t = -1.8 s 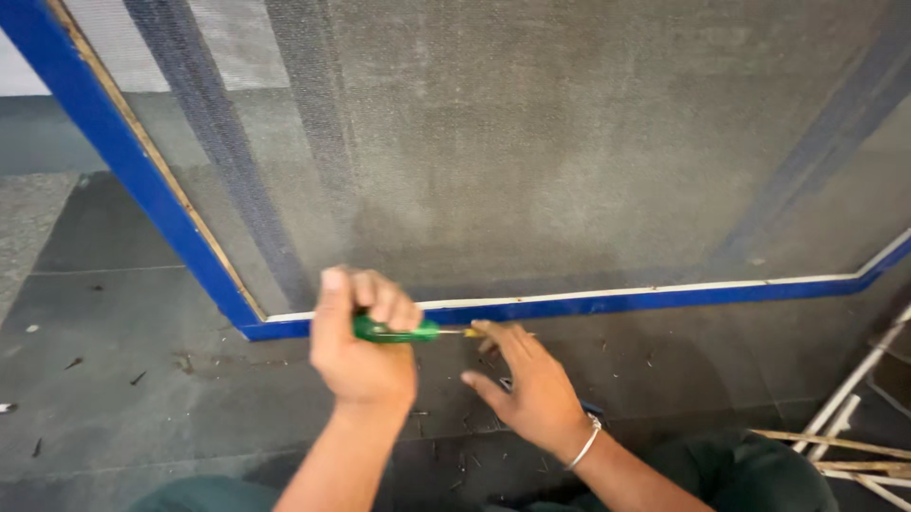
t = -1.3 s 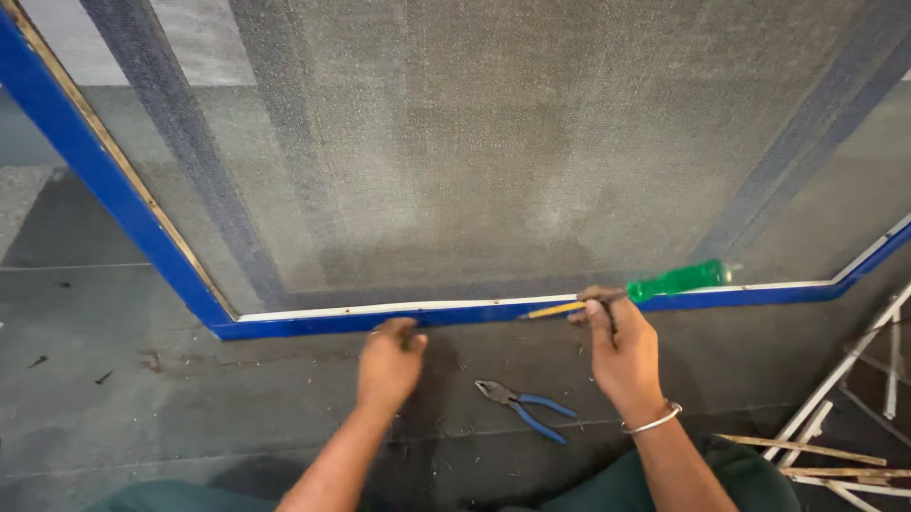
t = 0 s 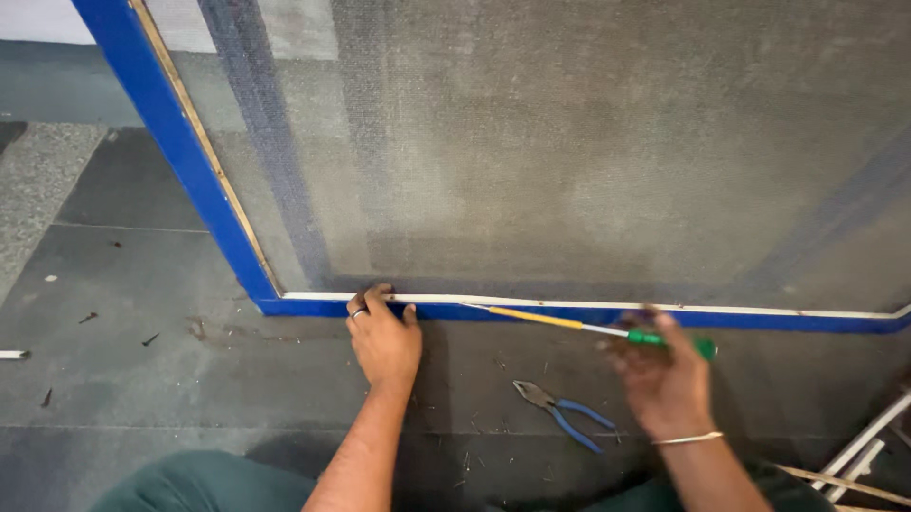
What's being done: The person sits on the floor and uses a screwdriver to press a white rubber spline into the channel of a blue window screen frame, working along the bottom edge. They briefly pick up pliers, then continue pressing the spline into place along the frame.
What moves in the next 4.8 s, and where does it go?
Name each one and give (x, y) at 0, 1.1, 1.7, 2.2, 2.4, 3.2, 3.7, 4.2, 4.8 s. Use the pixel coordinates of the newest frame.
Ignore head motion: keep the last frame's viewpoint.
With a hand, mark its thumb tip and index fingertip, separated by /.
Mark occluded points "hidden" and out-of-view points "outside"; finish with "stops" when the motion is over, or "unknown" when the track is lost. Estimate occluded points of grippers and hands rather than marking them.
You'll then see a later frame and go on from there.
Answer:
green-handled screwdriver with yellow shaft: (598, 329) (574, 336) (463, 318) (450, 315) (442, 334) (427, 358) (401, 300) (414, 381) (438, 333)
left hand: (412, 308)/(384, 287) (318, 296)/(233, 272) (327, 297)/(249, 278) (319, 305)/(250, 270) (319, 304)/(249, 267) (308, 298)/(246, 263) (306, 294)/(253, 263) stops
right hand: (658, 322)/(639, 317) (615, 362)/(600, 336) (510, 340)/(492, 317) (491, 336)/(468, 311) (481, 357)/(463, 329) (453, 394)/(448, 364) (441, 321)/(427, 307) (438, 421)/(436, 394) (461, 357)/(453, 336)

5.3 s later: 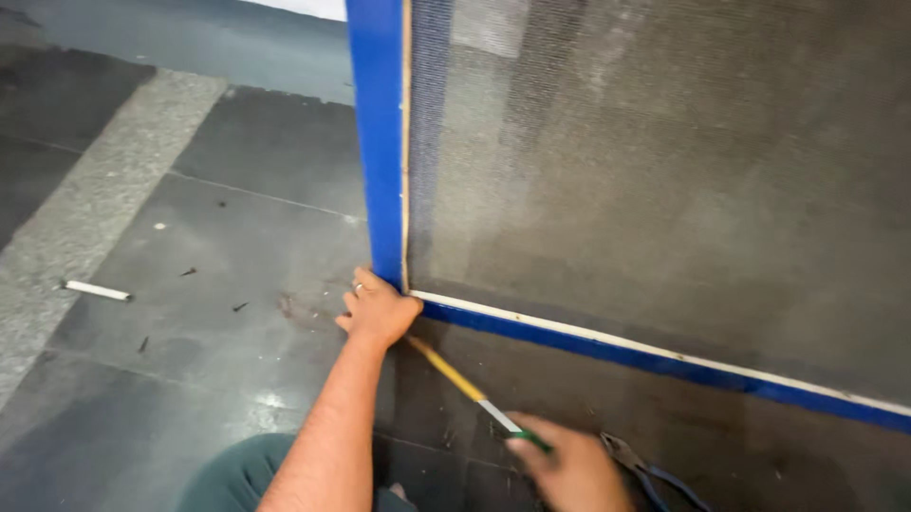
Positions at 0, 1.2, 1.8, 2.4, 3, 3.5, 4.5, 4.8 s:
green-handled screwdriver with yellow shaft: (484, 402) (671, 338) (665, 360) (660, 450) (654, 431) (598, 456) (477, 363) (445, 333)
left hand: (412, 302)/(362, 269) (529, 345)/(529, 312) (528, 343)/(533, 313) (543, 319)/(524, 305) (545, 319)/(526, 307) (542, 320)/(528, 300) (505, 283)/(496, 273) (387, 314)/(376, 339)
right hand: (511, 441)/(513, 410) (713, 345)/(721, 336) (704, 367)/(722, 367) outside/(698, 488) (690, 495)/(695, 462) outside/(618, 503) (467, 346)/(453, 362) (448, 317)/(430, 326)

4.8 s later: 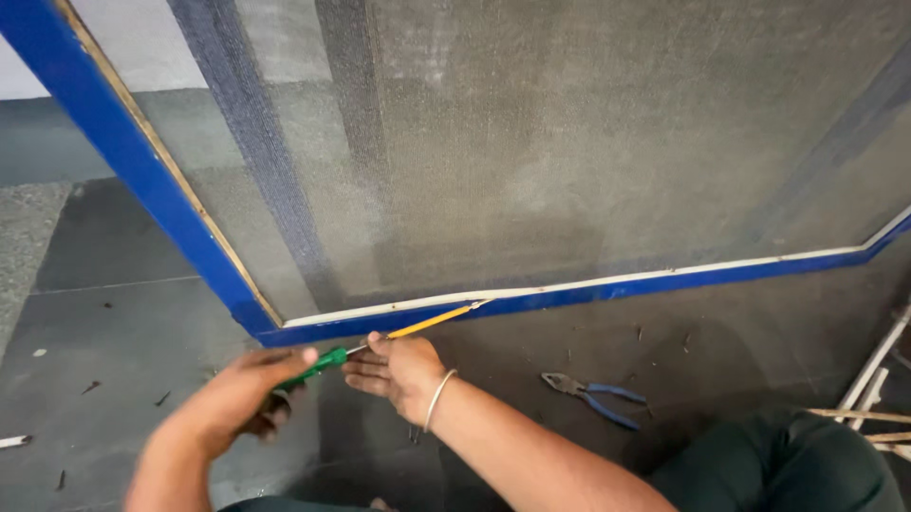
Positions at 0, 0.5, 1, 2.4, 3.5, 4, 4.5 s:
green-handled screwdriver with yellow shaft: (370, 344) (354, 322) (362, 347) (587, 267) (675, 211) (708, 217) (713, 200)
blue-handled pliers: (588, 394) (588, 394) (588, 394) (575, 397) (678, 323) outside outside
left hand: (309, 347)/(308, 375) (299, 316)/(283, 327) (299, 347)/(294, 365) (547, 203)/(555, 237) (730, 194)/(682, 231) (753, 232)/(701, 241) (745, 218)/(713, 228)
right hand: (366, 328)/(354, 343) (650, 297)/(669, 257) (652, 308)/(661, 265) (580, 419)/(573, 383) (669, 335)/(664, 314) outside (907, 151)/outside

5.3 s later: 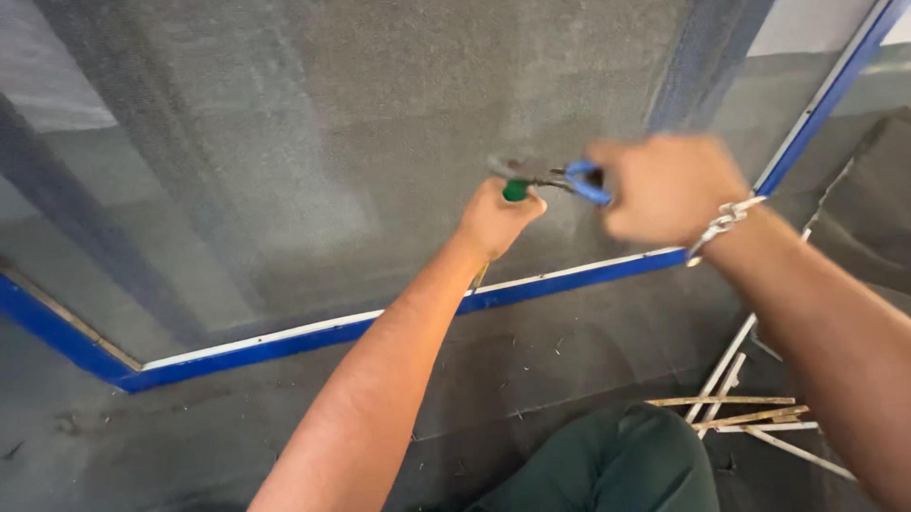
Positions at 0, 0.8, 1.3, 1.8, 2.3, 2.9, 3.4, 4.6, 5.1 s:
green-handled screwdriver with yellow shaft: (508, 202) (504, 201) (491, 215) (514, 302) (550, 373) (557, 347) (458, 263) hidden hidden
blue-handled pliers: (562, 178) (588, 249) (601, 363) stops
left hand: (543, 201)/(527, 215) (533, 199)/(519, 207) (485, 294)/(479, 251) (460, 313)/(461, 270) (456, 322)/(456, 284) (346, 359)/(345, 318) (336, 363)/(335, 320) unknown
right hand: (616, 189)/(602, 160) (588, 286)/(596, 266) (552, 121)/(537, 123) (531, 304)/(526, 292) (592, 439)/(580, 393) (603, 370)/(598, 343) (483, 258)/(507, 262) unknown

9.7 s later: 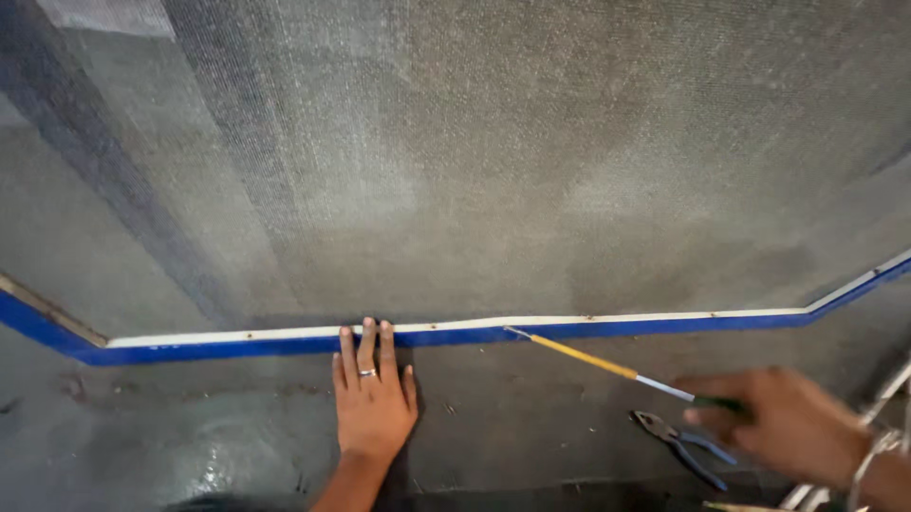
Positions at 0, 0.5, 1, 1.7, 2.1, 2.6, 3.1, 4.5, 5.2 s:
green-handled screwdriver with yellow shaft: (638, 378) (626, 355) (616, 356) (605, 342) (599, 341) (601, 337) (600, 339) (592, 344) (550, 323)
left hand: (408, 368)/(382, 324) (404, 368)/(379, 323) (403, 372)/(376, 326) (403, 371)/(372, 327) (404, 372)/(376, 327) (406, 370)/(377, 325) (406, 369)/(377, 324) (394, 372)/(338, 333) (394, 374)/(334, 339)
right hand: (696, 426)/(681, 400) (687, 389)/(677, 371) (666, 390)/(655, 374) (648, 367)/(622, 337) (637, 360)/(609, 329) (626, 356)/(622, 330) (625, 353)/(613, 327) (614, 350)/(634, 342) (580, 344)/(599, 331)

